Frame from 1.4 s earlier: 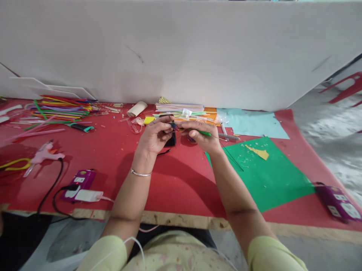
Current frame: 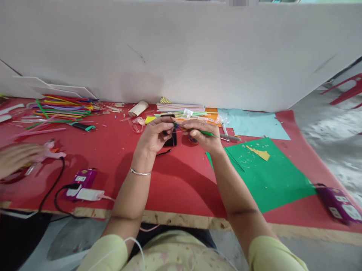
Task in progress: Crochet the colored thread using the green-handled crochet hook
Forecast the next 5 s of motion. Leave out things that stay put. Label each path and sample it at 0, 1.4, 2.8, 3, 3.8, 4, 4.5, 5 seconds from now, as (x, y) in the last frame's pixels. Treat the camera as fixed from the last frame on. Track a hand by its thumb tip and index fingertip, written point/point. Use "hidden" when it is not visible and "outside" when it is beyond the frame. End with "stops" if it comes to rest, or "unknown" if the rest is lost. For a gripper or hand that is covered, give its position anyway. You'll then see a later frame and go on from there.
right hand: (190, 134)/(183, 126) (189, 123)/(182, 121) (189, 133)/(183, 126) (188, 134)/(184, 127) (181, 137)/(180, 127) (184, 136)/(181, 126) stops

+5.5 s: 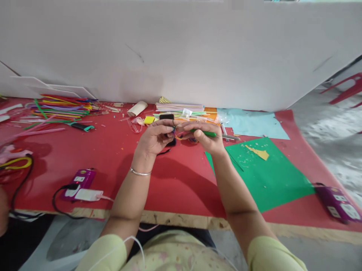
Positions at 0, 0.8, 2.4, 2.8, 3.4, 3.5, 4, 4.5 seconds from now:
green-handled crochet hook: (207, 134) (205, 137) (194, 139) (202, 131) (202, 134) (201, 134) (206, 132) (205, 129)
small crochet piece of colored thread: (175, 129) (173, 128) (182, 124) (179, 124) (182, 123) (181, 121) (184, 122) (182, 127)
left hand: (172, 129)/(175, 123) (172, 127)/(174, 121) (182, 122)/(176, 116) (179, 124)/(177, 118) unknown
right hand: (193, 133)/(182, 130) (188, 136)/(179, 132) (186, 129)/(180, 131) (187, 124)/(180, 131) (188, 124)/(180, 131) (188, 124)/(179, 130) (194, 121)/(184, 126) (196, 119)/(187, 124)

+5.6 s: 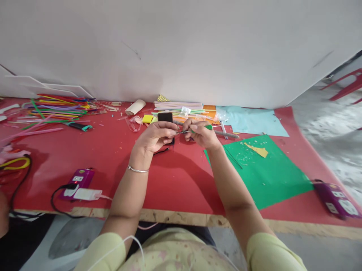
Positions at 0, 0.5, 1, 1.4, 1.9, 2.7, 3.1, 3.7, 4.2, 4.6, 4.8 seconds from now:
green-handled crochet hook: (206, 127) (206, 127) (199, 132) (199, 132) (203, 130) (204, 132) (203, 131) (204, 130) (206, 129) stops
small crochet piece of colored thread: (181, 132) (180, 131) (175, 126) (176, 125) (179, 125) stops
left hand: (177, 134)/(176, 129) (176, 133)/(176, 128) (172, 127)/(173, 123) (172, 126)/(173, 121) (176, 127)/(175, 120) (174, 127)/(175, 124) (174, 127)/(175, 124) (175, 128)/(174, 124) (175, 129)/(174, 125) stops
right hand: (192, 126)/(189, 134) (189, 126)/(186, 135) (183, 126)/(181, 136) (184, 125)/(181, 135) (188, 122)/(182, 133) (186, 126)/(182, 136) (186, 125)/(182, 136) (187, 124)/(183, 134) stops

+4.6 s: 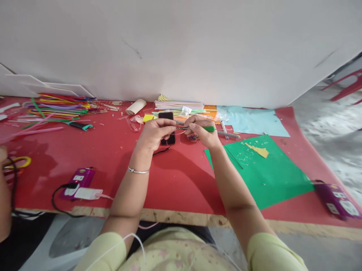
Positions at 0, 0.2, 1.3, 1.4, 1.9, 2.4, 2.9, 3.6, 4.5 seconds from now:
green-handled crochet hook: (208, 129) (208, 128) (201, 134) (199, 135) (192, 139) (189, 138) (196, 137) (202, 137) (210, 135)
small crochet piece of colored thread: (180, 126) (180, 126) (178, 124) (178, 123) (176, 122) (179, 123) (174, 124) (173, 131) (173, 135)
left hand: (178, 129)/(176, 125) (178, 129)/(177, 125) (176, 126)/(174, 122) (176, 125)/(174, 121) (174, 122)/(173, 117) (178, 122)/(176, 118) (172, 126)/(171, 120) (170, 132)/(171, 127) (171, 135)/(173, 130)
right hand: (190, 124)/(186, 134) (190, 123)/(186, 133) (186, 126)/(183, 135) (184, 127)/(182, 135) (180, 132)/(176, 131) (180, 133)/(176, 127) (181, 132)/(176, 131) (184, 134)/(177, 137) (190, 131)/(183, 141)

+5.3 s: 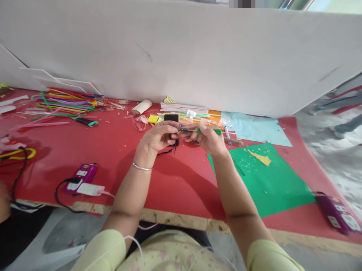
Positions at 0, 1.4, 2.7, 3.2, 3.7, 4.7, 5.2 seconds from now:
green-handled crochet hook: (214, 132) (198, 141) (193, 142) (191, 143) (201, 139) (218, 151) (224, 145)
small crochet piece of colored thread: (183, 130) (181, 123) (180, 122) (178, 123) (185, 123) (190, 126) (192, 113)
left hand: (178, 132)/(178, 127) (181, 121)/(179, 118) (180, 120)/(174, 116) (176, 120)/(175, 116) (186, 121)/(180, 118) (178, 127)/(185, 131) (181, 109)/(188, 118)
right hand: (200, 125)/(189, 132) (186, 135)/(182, 132) (183, 135)/(179, 128) (181, 135)/(177, 128) (189, 132)/(184, 127) (202, 141)/(188, 136) (208, 128)/(186, 123)

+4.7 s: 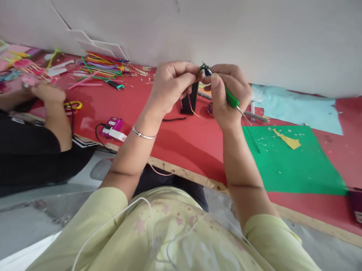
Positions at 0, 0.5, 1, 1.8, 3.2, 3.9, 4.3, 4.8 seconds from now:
green-handled crochet hook: (230, 96) (235, 78) (234, 82) (232, 80) (233, 79) (240, 75) (241, 74) (239, 77)
small crochet piece of colored thread: (206, 71) (208, 42) (216, 58) (216, 62) (218, 60) (216, 64) stops
left hand: (194, 77)/(200, 80) (198, 43)/(205, 56) (218, 50)/(207, 70) (213, 62)/(214, 61) (213, 60)/(216, 57) (212, 64)/(214, 57) (213, 68)/(214, 56) (212, 70)/(215, 57)
right hand: (214, 80)/(201, 81) (221, 49)/(201, 58) (224, 61)/(211, 65) (224, 62)/(212, 66) (224, 62)/(213, 66) (231, 55)/(218, 66) (233, 53)/(218, 68) (233, 56)/(218, 67)

